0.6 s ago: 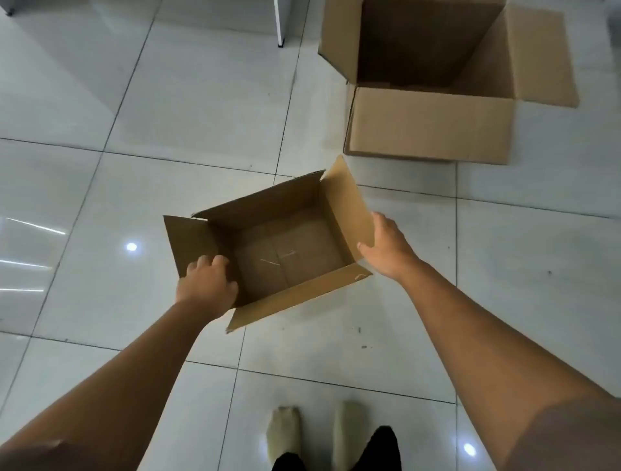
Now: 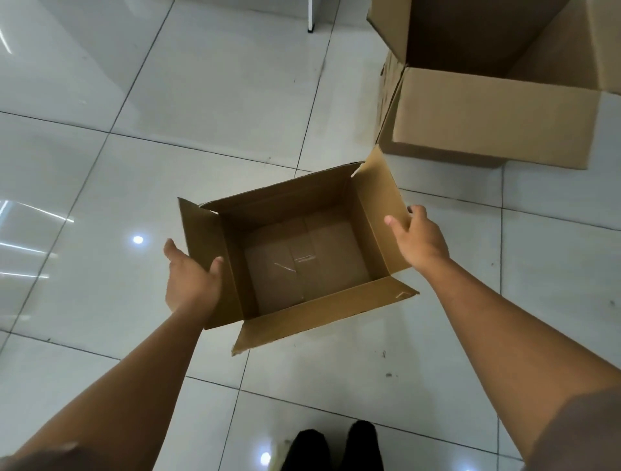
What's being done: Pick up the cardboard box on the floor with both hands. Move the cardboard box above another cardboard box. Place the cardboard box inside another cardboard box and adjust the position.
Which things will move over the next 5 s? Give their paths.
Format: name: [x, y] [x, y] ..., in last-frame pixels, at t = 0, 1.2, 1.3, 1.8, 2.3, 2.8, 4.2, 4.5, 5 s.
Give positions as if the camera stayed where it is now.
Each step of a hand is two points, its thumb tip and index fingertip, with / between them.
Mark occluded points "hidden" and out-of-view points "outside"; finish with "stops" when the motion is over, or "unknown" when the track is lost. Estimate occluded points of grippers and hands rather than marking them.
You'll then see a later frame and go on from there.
smaller open cardboard box: [299, 253] [425, 214] [473, 184] outside outside outside [476, 40] stops
larger open cardboard box: [495, 68] [495, 68] [495, 68] [495, 68] [495, 68] [495, 68] [495, 68] outside outside
left hand: [216, 258]/[171, 242] [226, 130]/[221, 168] [264, 82]/[254, 126] outside outside outside [425, 5]/[413, 5] [439, 57]/[416, 36] [439, 75]/[400, 58]
right hand: [390, 216]/[409, 210] outside outside outside outside outside [585, 44]/[586, 46] [574, 70]/[599, 57] [543, 99]/[585, 79]

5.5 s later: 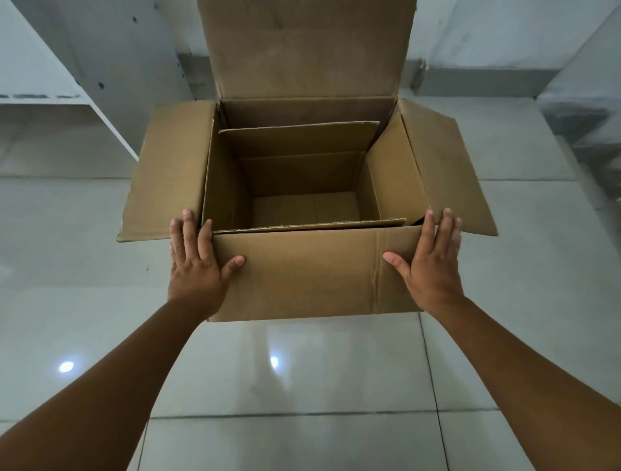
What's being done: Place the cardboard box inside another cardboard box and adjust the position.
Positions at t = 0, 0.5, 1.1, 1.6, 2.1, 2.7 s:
smaller open cardboard box: [306, 180] [279, 110] [277, 96] [251, 63] [226, 44] [213, 36]
larger open cardboard box: [310, 175] [282, 86] [277, 80] [243, 47] [215, 34] [204, 30]
left hand: [240, 254]/[205, 219] [221, 167]/[192, 141] [213, 141]/[159, 116] [163, 82]/[133, 60] [161, 80]/[125, 50] [161, 80]/[141, 48]
right hand: [386, 252]/[431, 212] [348, 161]/[381, 129] [352, 126]/[368, 94] [317, 96]/[335, 64] [283, 75]/[301, 47] [269, 67]/[288, 35]

